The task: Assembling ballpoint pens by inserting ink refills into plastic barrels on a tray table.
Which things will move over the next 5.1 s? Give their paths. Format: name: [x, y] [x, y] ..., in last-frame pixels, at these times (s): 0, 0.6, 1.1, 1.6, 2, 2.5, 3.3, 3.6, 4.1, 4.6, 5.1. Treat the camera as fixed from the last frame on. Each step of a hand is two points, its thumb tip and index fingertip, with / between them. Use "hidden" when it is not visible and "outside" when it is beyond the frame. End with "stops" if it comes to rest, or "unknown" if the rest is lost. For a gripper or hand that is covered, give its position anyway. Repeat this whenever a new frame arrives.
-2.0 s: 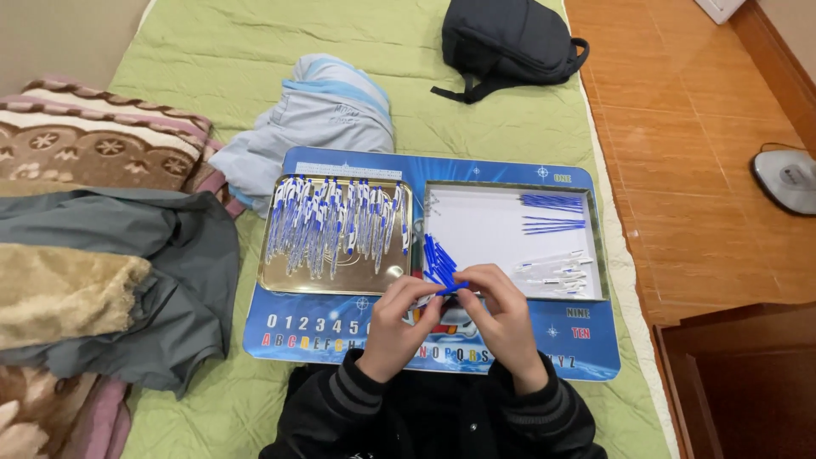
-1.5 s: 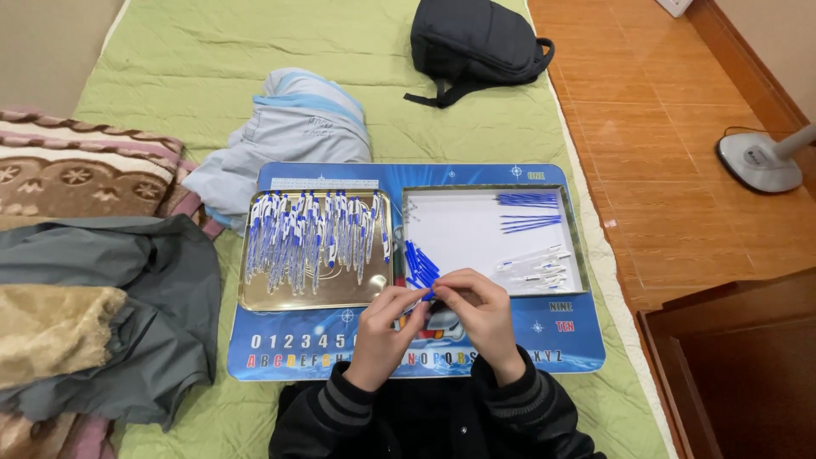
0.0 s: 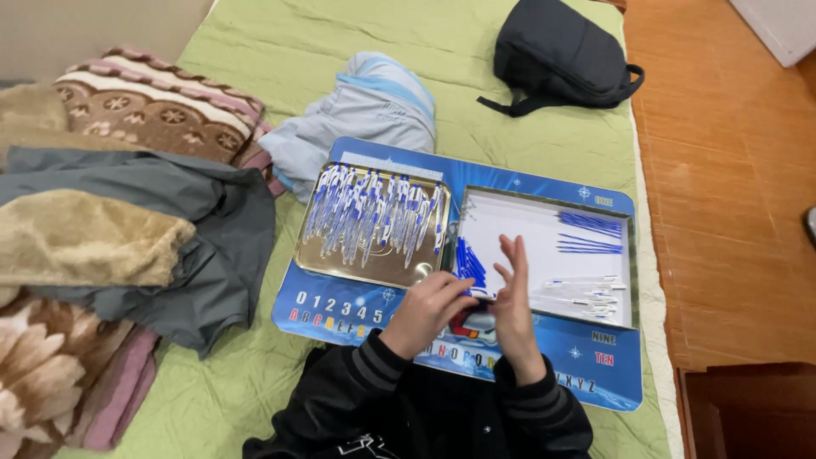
clear pen barrel with white clip: [476, 293] [343, 192] hidden hidden hidden hidden hidden hidden hidden hidden hidden
clear pen barrel with white clip: hidden hidden hidden hidden [508, 248] [414, 252] [411, 253] [420, 261] [429, 263] [419, 281] [456, 298]
left hand: [473, 297]/[472, 285] [362, 209]/[351, 200] [367, 216]/[363, 210] [398, 237]/[397, 232] [472, 269]/[479, 250] [413, 265]/[427, 258] [403, 270]/[401, 258] [411, 272]/[413, 261] [420, 273]/[423, 260] [437, 284]/[425, 275] [466, 299]/[471, 288]
right hand: [508, 297]/[524, 237] [563, 256]/[568, 229] [579, 258]/[575, 259] [575, 278]/[575, 277] [509, 253]/[508, 227] [465, 226]/[466, 212] [464, 222]/[464, 210] [469, 221]/[467, 209] [468, 215]/[467, 212] [488, 212]/[484, 198] [468, 299]/[467, 288]

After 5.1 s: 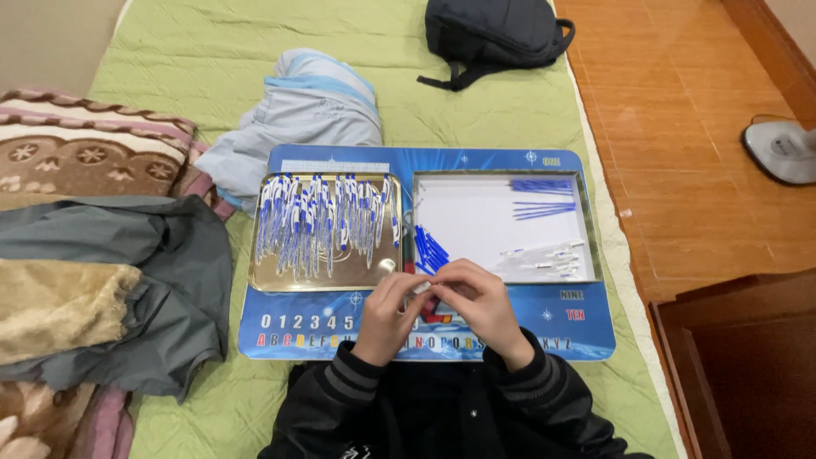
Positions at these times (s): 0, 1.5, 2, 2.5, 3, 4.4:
clear pen barrel with white clip: [420, 289] [413, 286] [412, 280] [423, 289] [413, 285] [399, 288]
blue ink refill: hidden hidden [538, 176] [469, 264] [471, 258] hidden
left hand: [430, 288]/[432, 276] [422, 288]/[428, 275] [420, 286]/[426, 272] [431, 291]/[434, 281] [425, 288]/[428, 281] [412, 284]/[418, 275]
right hand: [429, 289]/[427, 279] [534, 196]/[535, 193] [532, 187]/[529, 175] [460, 272]/[451, 268] [453, 270]/[454, 261] [434, 237]/[436, 236]

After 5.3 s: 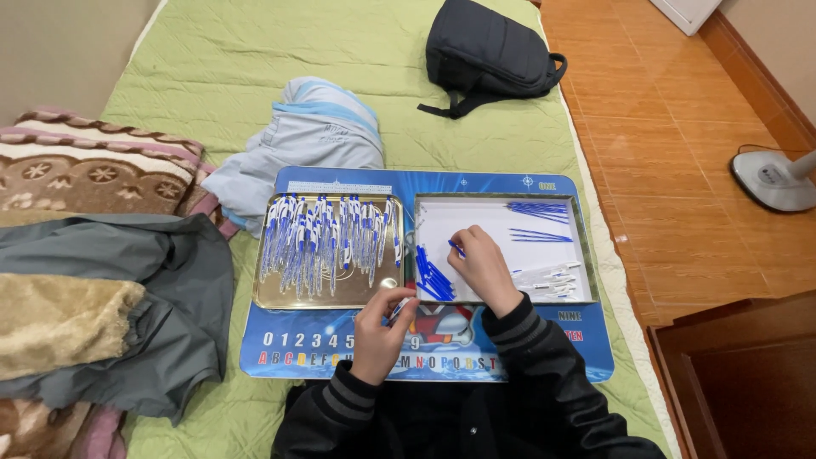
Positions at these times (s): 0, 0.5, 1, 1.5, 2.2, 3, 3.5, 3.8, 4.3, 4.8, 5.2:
clear pen barrel with white clip: [399, 306] [411, 299] [420, 300] [407, 310] [415, 308] [432, 293] [441, 307] [362, 268] [298, 226] hidden hidden
blue pen plunger: [455, 246] [424, 292] [444, 290] [435, 294] [429, 299] hidden hidden hidden hidden hidden hidden
left hand: [415, 303]/[415, 296] [419, 303]/[420, 295] [426, 306]/[427, 297] [426, 307]/[427, 297] [427, 309]/[429, 291] [430, 298]/[430, 279] [449, 309]/[453, 290] [365, 279]/[359, 270] [318, 241]/[309, 229] [355, 277]/[360, 271] [362, 274]/[370, 266]
right hand: [452, 250]/[453, 245] [427, 308]/[417, 285] [441, 297]/[438, 287] [433, 299]/[430, 288] [438, 298]/[433, 289] [443, 298]/[436, 283] [459, 302]/[469, 242] [512, 277]/[520, 234] [505, 265]/[502, 244] [532, 267]/[531, 266] [520, 268]/[521, 264]

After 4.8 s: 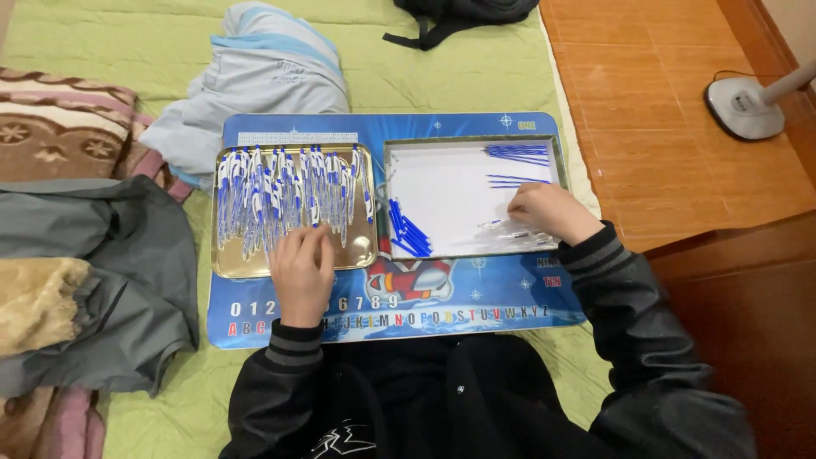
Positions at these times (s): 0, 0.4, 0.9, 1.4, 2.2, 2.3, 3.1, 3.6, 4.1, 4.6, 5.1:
clear pen barrel with white clip: hidden [510, 224] [475, 202] [360, 231] [368, 231] [365, 231] [373, 236] [411, 261] [402, 268] [389, 264] [393, 261]
left hand: [322, 239]/[328, 232] [330, 236]/[338, 227] [382, 244]/[389, 227] [367, 250]/[367, 236] [370, 254]/[368, 241] [368, 253]/[365, 240] [377, 253]/[375, 240] [408, 273]/[420, 249] [406, 271]/[417, 254] [395, 267]/[406, 248] [396, 266]/[408, 251]
right hand: [513, 215]/[511, 214] [500, 217]/[501, 213] [476, 212]/[475, 204] [391, 185]/[380, 178] [406, 194]/[397, 188] [415, 186]/[406, 179] [476, 225]/[468, 221] [432, 249]/[429, 248] [422, 254]/[416, 252] [465, 206]/[463, 191] [492, 185]/[498, 186]

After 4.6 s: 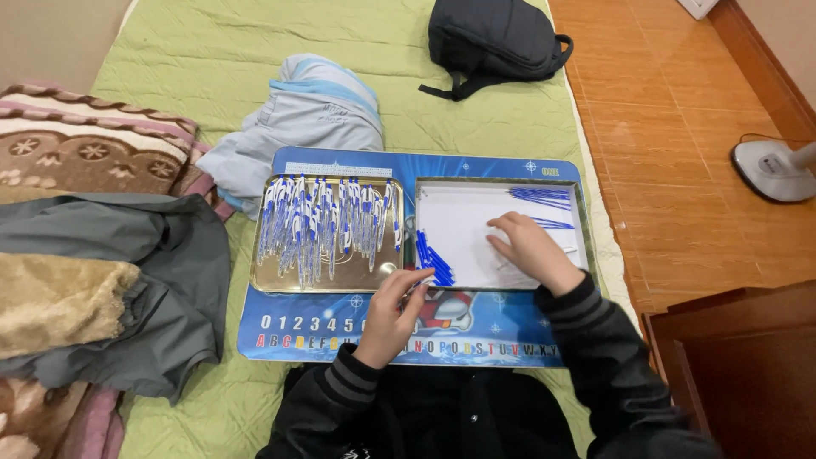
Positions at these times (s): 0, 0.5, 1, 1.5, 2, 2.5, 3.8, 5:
blue ink refill: hidden [549, 219] [522, 214] [442, 288] [473, 265] [430, 270] hidden hidden
left hand: [424, 286]/[437, 269] [425, 286]/[437, 272] [421, 284]/[436, 272] [432, 291]/[439, 286] [428, 287]/[432, 283] [421, 283]/[426, 276] [424, 278]/[424, 273] [423, 281]/[428, 269]
right hand: [491, 238]/[490, 224] [517, 222]/[522, 223] [500, 212]/[497, 205] [438, 296]/[437, 291] [484, 264]/[475, 261] [439, 268]/[433, 254] [439, 265]/[435, 248] [433, 278]/[432, 261]

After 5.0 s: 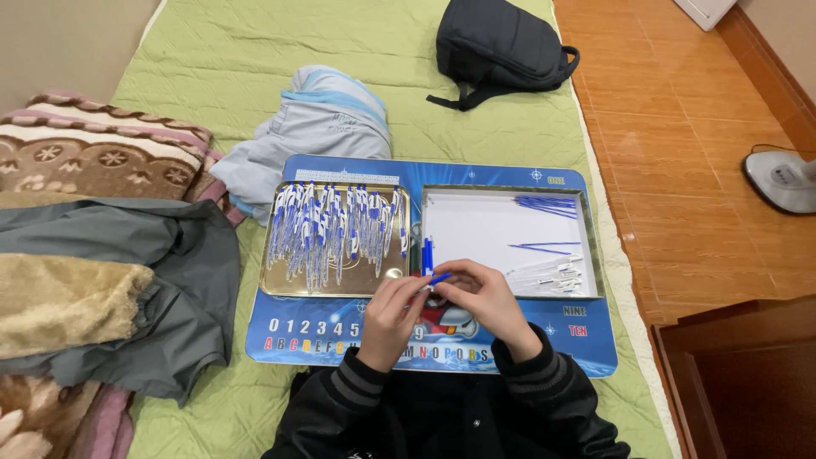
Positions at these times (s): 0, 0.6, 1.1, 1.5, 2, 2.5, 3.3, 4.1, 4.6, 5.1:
clear pen barrel with white clip: [418, 291] [419, 282] [373, 258] [284, 202] hidden hidden hidden hidden hidden hidden
clear pen barrel with white clip: hidden hidden hidden hidden hidden hidden [538, 273] [446, 236] [314, 248] [335, 250]
left hand: [427, 290]/[432, 278] [430, 284]/[428, 267] [370, 273]/[369, 249] [319, 212]/[308, 211] [334, 247]/[323, 239] [340, 249]/[325, 246] [357, 258]/[351, 247] [434, 256]/[435, 226] [315, 252]/[316, 239] [332, 257]/[329, 248]
right hand: [437, 286]/[436, 270] [439, 287]/[431, 277] [479, 275]/[472, 247] [499, 272]/[491, 248] [488, 278]/[476, 264] [521, 262]/[509, 250] [542, 271]/[539, 265] [446, 238]/[443, 222] [441, 204]/[444, 204] [435, 204]/[440, 206]

